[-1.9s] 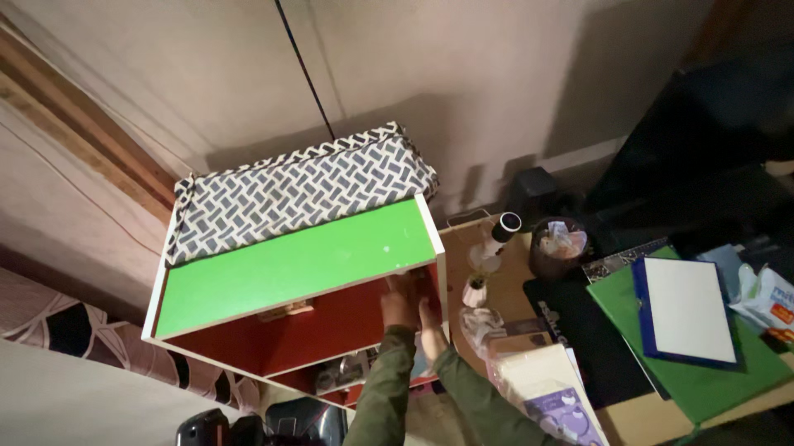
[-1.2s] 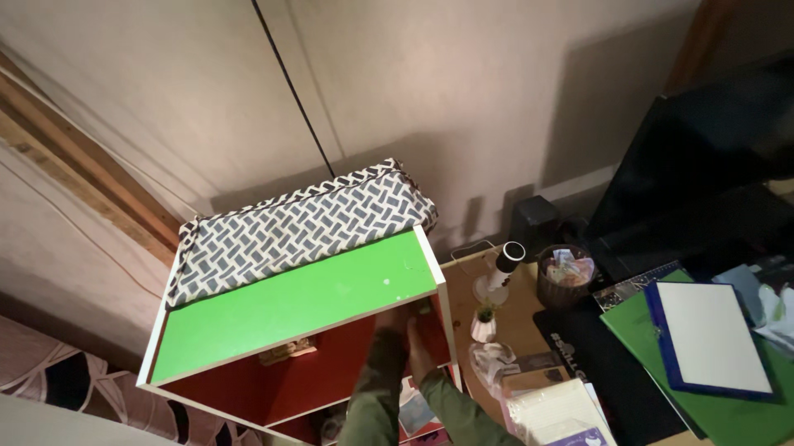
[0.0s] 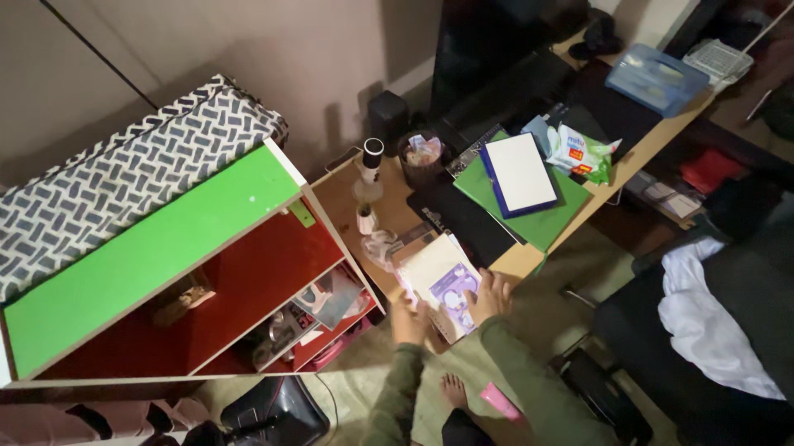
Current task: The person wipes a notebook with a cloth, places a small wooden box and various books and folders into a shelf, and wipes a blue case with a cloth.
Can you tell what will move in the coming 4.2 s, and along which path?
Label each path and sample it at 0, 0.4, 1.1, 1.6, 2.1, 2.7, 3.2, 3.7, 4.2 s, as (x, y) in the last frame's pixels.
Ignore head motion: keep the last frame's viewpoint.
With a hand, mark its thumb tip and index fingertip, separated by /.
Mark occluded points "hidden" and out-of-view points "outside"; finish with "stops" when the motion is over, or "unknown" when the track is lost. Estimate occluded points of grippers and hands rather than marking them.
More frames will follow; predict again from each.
purple sticky-note pack: (459, 295) (473, 300) (477, 332) (426, 366) (374, 406) (357, 407) (312, 393) (260, 376) hidden
cream loose-leaf paper pack: (434, 273) (438, 286) (397, 346) (355, 392) (339, 396) (328, 374) (402, 397) (266, 355) (228, 246)
left hand: (420, 301)/(401, 291) (440, 319)/(423, 309) (384, 364)/(372, 357) (340, 417)/(339, 402) (318, 422)/(327, 398) (341, 430)/(325, 402) outside (289, 396)/(257, 370) (230, 246)/(186, 237)
right hand: (467, 293)/(482, 274) (481, 298)/(492, 297) (491, 333)/(490, 332) (464, 368)/(451, 354) (420, 402)/(401, 381) (398, 409)/(401, 380) (427, 397)/(403, 379) (311, 377)/(279, 356) (278, 285)/(270, 280)

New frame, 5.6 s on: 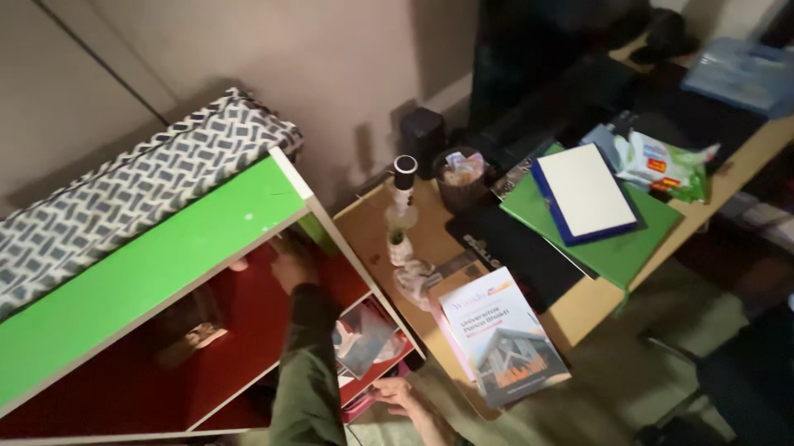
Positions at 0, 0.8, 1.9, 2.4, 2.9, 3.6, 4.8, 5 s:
white Wisuda graduation book: (504, 337) (504, 342) (510, 361) (506, 373) (570, 380) (633, 405) (468, 399) (383, 390)
left hand: (297, 239)/(276, 234) (439, 374)/(424, 354) (471, 382)/(477, 378) (470, 397)/(474, 390) outside/(571, 404) outside/(717, 373) outside/(458, 419) outside/(364, 424)
right hand: (407, 386)/(380, 385) (537, 356)/(556, 334) (516, 334)/(494, 300) (511, 370)/(484, 337) (627, 314)/(559, 322) (563, 365)/(521, 381) (454, 307)/(462, 321) (391, 336)/(387, 319)

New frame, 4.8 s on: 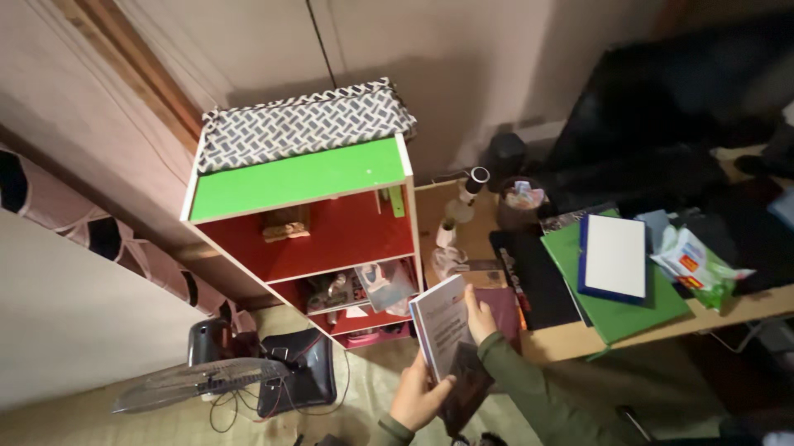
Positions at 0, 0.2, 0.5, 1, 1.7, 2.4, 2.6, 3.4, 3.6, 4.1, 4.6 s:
white Wisuda graduation book: (452, 347) (399, 313) (349, 251) (351, 222) (381, 209) hidden hidden hidden hidden hidden hidden
maroon leather book: (500, 320) (500, 320) (500, 320) (500, 320) (500, 320) (493, 326) (493, 335) (496, 347) (483, 347) (478, 350) (369, 339)
left hand: (452, 375)/(442, 337) (402, 348)/(384, 318) (361, 288)/(341, 264) (365, 253)/(345, 233) (381, 202)/(368, 191) (385, 208)/(366, 189) (380, 214)/(361, 193) (377, 272)/(359, 265) (403, 294)/(394, 288) (459, 369)/(473, 357) (361, 344)/(351, 331)
right hand: (471, 289)/(473, 304) (420, 284)/(421, 273) (355, 265)/(359, 239) (356, 244)/(360, 224) (383, 237)/(385, 214) (508, 341)/(512, 330) (504, 353)/(535, 344) (504, 364)/(525, 354) (498, 367)/(510, 354) (493, 341)/(492, 330) (402, 331)/(406, 309)

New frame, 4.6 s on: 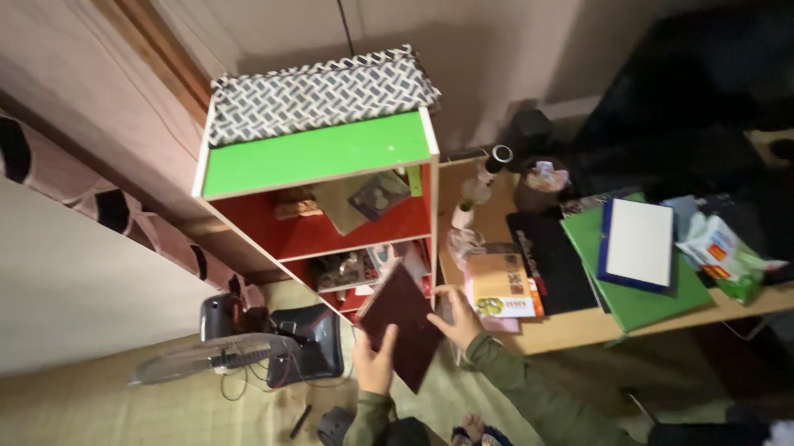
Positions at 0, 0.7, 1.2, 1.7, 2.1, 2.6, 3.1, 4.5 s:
cream loose-leaf paper pack: (340, 206) (379, 207) hidden hidden hidden hidden hidden hidden
maroon leather book: (402, 325) (323, 319) (324, 312) (328, 223) (366, 197) (388, 188) (380, 169) (378, 185)
left hand: (393, 329)/(382, 315) (295, 311)/(296, 305) (299, 303)/(299, 297) (322, 228)/(315, 222) (359, 185)/(346, 178) (390, 192)/(368, 177) (397, 194)/(372, 165) (391, 198)/(369, 173)
right hand: (432, 316)/(437, 293) (337, 233)/(329, 218) (353, 218)/(326, 203) (372, 157)/(374, 141) (383, 152)/(388, 139) (404, 181)/(407, 167) (400, 193)/(401, 186) (396, 213)/(398, 189)

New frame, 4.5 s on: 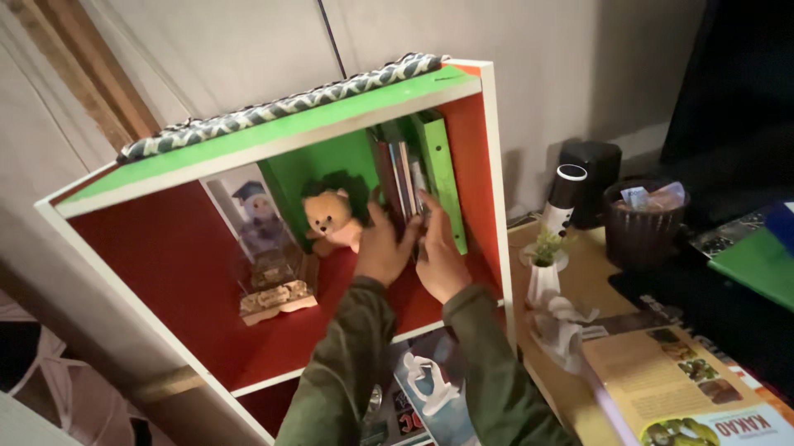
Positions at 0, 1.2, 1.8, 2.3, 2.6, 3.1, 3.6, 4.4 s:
white Wisuda graduation book: (403, 177) (422, 175) (404, 179) (411, 179) (409, 176) (407, 189) (404, 209) (404, 209)
maroon leather book: (387, 177) (375, 174) (383, 178) (385, 175) (381, 175) (389, 206) stops
left hand: (414, 222)/(373, 190) (405, 229)/(365, 185) (396, 232)/(374, 190) (397, 231)/(378, 191) (395, 228)/(377, 190) (348, 224)/(349, 214) (351, 245)/(352, 219) (432, 445)/(423, 443)
right hand: (429, 247)/(423, 197) (412, 263)/(406, 210) (415, 278)/(390, 215) (406, 268)/(392, 214) (405, 271)/(391, 212) (406, 273)/(396, 216) (428, 398)/(440, 384) (432, 433)/(449, 392)

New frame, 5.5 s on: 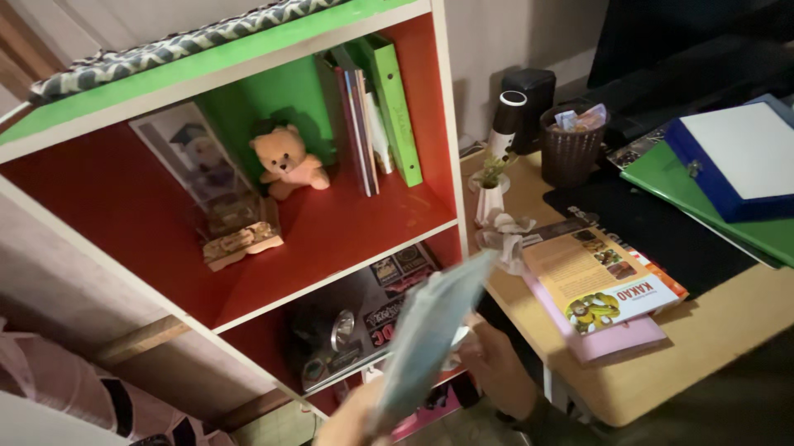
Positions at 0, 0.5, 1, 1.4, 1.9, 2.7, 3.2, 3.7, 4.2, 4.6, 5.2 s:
maroon leather book: (350, 129) (350, 129) (350, 129) (350, 129) (350, 129) (350, 129) (350, 129) (350, 129) (359, 101) (350, 97) (352, 102)
light blue book: (428, 344) (398, 357) (403, 384) (309, 288) (328, 115) (350, 106) (336, 106) (341, 98) stops
white abstract figurine: (457, 344) (456, 331) (456, 317) (456, 305) (473, 296) (642, 233) (655, 198) (620, 219) (664, 233) stops
left hand: (382, 412)/(385, 373) (405, 361)/(399, 317) (407, 349)/(406, 330) (277, 313)/(254, 293) (341, 139)/(313, 103) (391, 143)/(333, 99) (345, 133)/(322, 103) (362, 127)/(332, 93) (378, 145)/(323, 101) (362, 149)/(324, 104) (363, 144)/(318, 99)
right hand: (457, 344)/(448, 316) (436, 331)/(430, 342) (430, 346)/(411, 346) (473, 314)/(456, 318) (492, 320)/(484, 296) (630, 283)/(649, 239) (644, 221)/(662, 212) (621, 223)/(637, 212) (390, 148)/(372, 110) (372, 138)/(361, 101) (370, 121)/(369, 97)

